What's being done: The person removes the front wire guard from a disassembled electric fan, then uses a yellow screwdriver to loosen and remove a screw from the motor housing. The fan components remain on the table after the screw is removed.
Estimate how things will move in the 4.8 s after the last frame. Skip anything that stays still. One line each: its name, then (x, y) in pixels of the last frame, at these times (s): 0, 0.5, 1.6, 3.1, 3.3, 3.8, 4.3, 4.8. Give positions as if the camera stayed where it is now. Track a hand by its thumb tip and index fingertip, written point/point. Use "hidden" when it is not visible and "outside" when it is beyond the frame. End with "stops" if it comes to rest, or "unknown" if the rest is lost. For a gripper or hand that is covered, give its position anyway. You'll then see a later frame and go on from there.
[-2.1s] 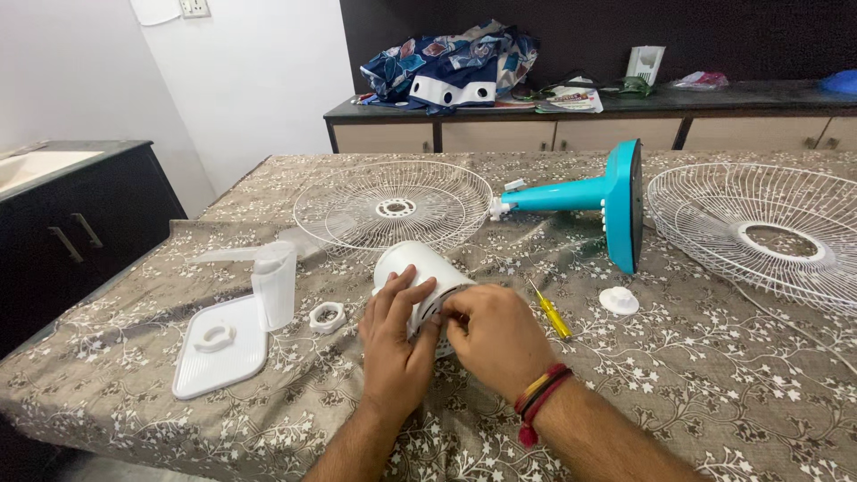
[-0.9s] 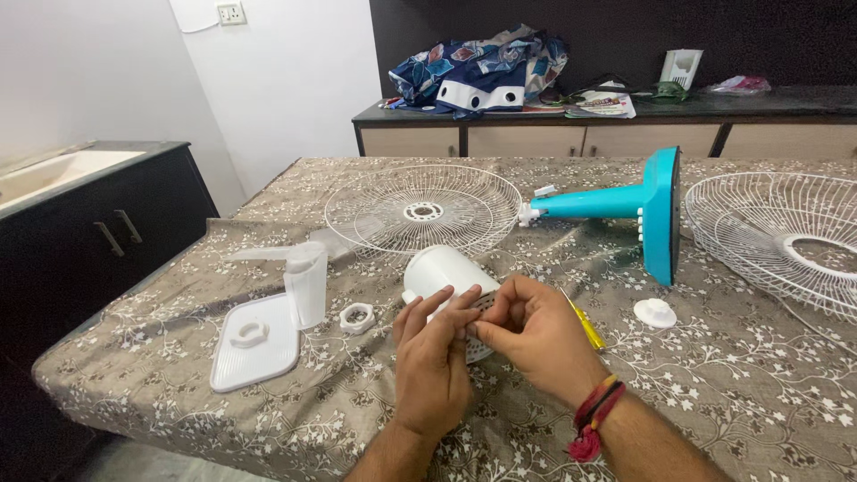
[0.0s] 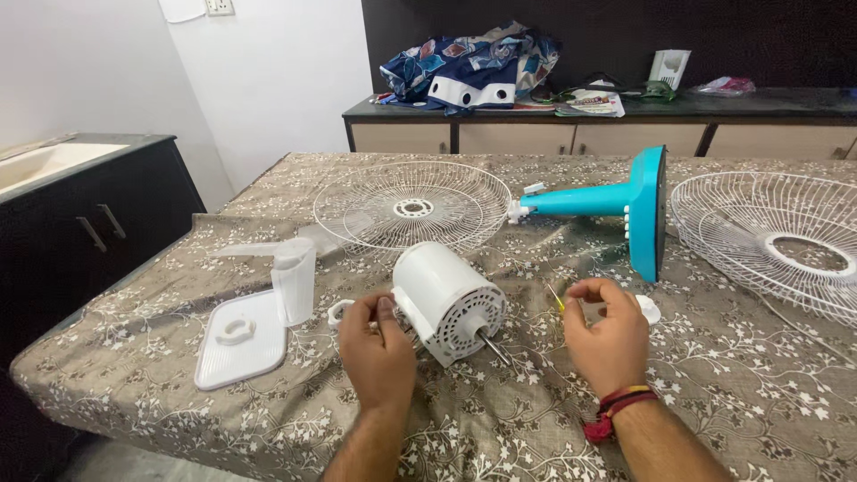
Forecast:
white fan motor housing: (447, 297) (447, 297) (455, 298) (484, 279) (485, 277) (463, 288) (471, 281) (473, 282)
yellow screwdriver: (560, 304) (560, 304) (570, 316) (535, 309) (543, 316) (516, 332) (563, 324) (528, 371)
left hand: (384, 303)/(391, 301) (345, 297)/(342, 299) (476, 325)/(398, 295) (437, 355)/(445, 293) (453, 357)/(449, 286) (460, 346)/(442, 270) (468, 335)/(476, 285) (470, 333)/(472, 286)
right hand: (570, 302)/(572, 295) (567, 311)/(571, 304) (545, 320)/(540, 295) (538, 328)/(546, 323) (527, 323)/(523, 331) (517, 327)/(506, 336) (549, 314)/(544, 331) (507, 372)/(489, 347)

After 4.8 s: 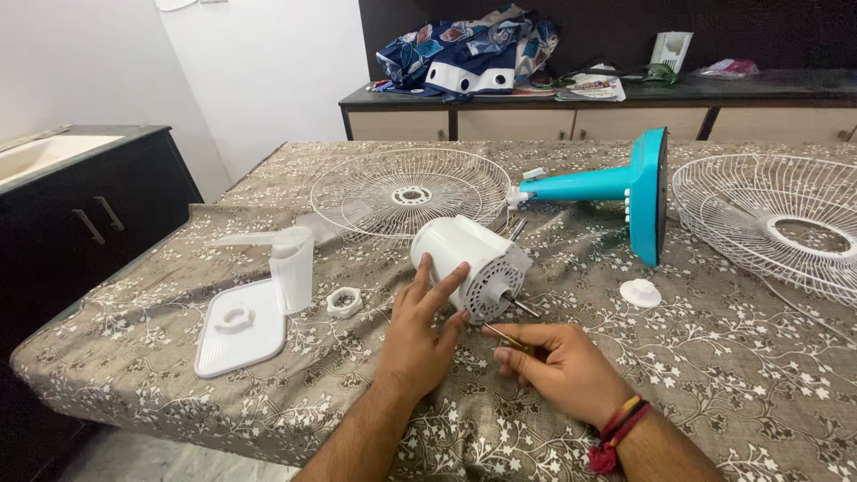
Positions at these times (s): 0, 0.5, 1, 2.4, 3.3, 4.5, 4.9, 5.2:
yellow screwdriver: (518, 344) (526, 338) (517, 326) (527, 326) (517, 324) (513, 321) (515, 320) (515, 330)
left hand: (466, 317)/(467, 270) (468, 316)/(469, 272) (469, 315)/(468, 269) (472, 320)/(469, 262) (473, 336)/(479, 257) (457, 339)/(479, 255) (459, 339)/(478, 256) (452, 341)/(473, 257)
right hand: (503, 355)/(484, 331) (513, 350)/(509, 329) (524, 338)/(515, 324) (524, 331)/(526, 329) (525, 323)/(534, 310) (523, 321)/(533, 295) (515, 328)/(524, 286) (517, 343)/(536, 269)

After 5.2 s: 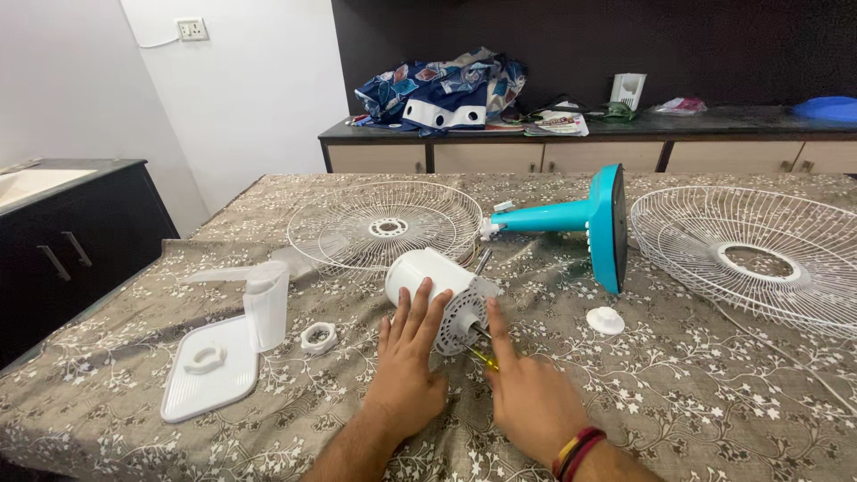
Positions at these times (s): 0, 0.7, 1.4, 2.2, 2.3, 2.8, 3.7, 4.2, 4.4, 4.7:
right hand: (491, 374)/(507, 299) (492, 350)/(489, 376) (480, 355)/(485, 366) (481, 356)/(494, 306) (482, 360)/(498, 302) (486, 342)/(515, 312) (480, 360)/(510, 313) (500, 364)/(499, 363) (501, 359)/(499, 354) (490, 344)/(494, 338)

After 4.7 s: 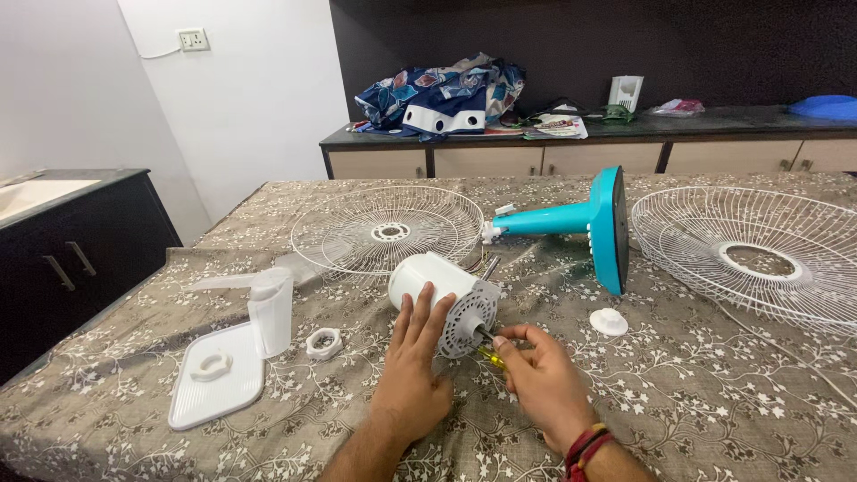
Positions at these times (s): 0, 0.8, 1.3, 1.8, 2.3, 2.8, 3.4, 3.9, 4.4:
right hand: (493, 348)/(497, 342) (498, 358)/(510, 343) (500, 346)/(515, 331) (498, 355)/(510, 334) (504, 359)/(521, 306) (503, 353)/(510, 344) (498, 357)/(508, 345) (495, 363)/(495, 343) (501, 344)/(518, 332)

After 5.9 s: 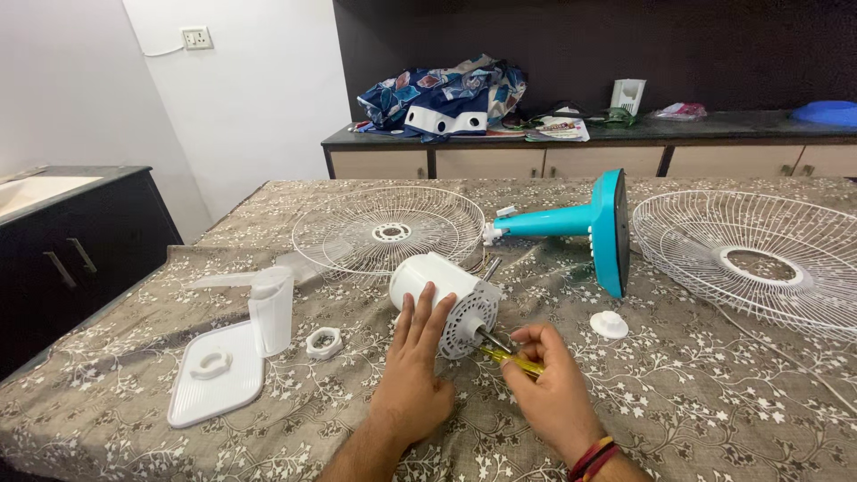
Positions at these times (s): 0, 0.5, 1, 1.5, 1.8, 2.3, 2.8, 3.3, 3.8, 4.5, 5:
yellow screwdriver: (509, 359) (526, 355) (526, 353) (524, 353) (511, 351) (524, 353) (502, 370) (491, 387) stops
left hand: (433, 382)/(451, 292) (445, 342)/(438, 310) (446, 341)/(443, 318) (445, 342)/(444, 318) (447, 343)/(444, 317) (449, 346)/(447, 311) (451, 355)/(450, 304) (463, 375)/(451, 296) (464, 377)/(451, 296) (447, 353)/(459, 300) (446, 351)/(453, 296)
right hand: (502, 355)/(508, 335) (511, 347)/(513, 349) (507, 352)/(517, 337) (510, 353)/(521, 345) (517, 339)/(511, 344) (512, 353)/(521, 352) (507, 353)/(521, 342) (522, 358)/(533, 324) (498, 331)/(511, 329) (489, 350)/(490, 371) (481, 353)/(490, 330)

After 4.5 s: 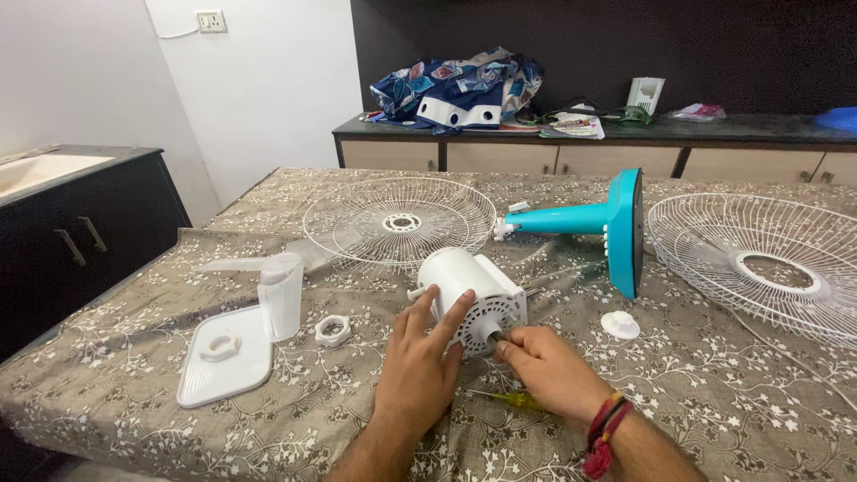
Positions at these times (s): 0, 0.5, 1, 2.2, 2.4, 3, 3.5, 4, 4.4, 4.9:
right hand: (497, 347)/(498, 368) (491, 350)/(500, 327) (466, 343)/(478, 336) stops

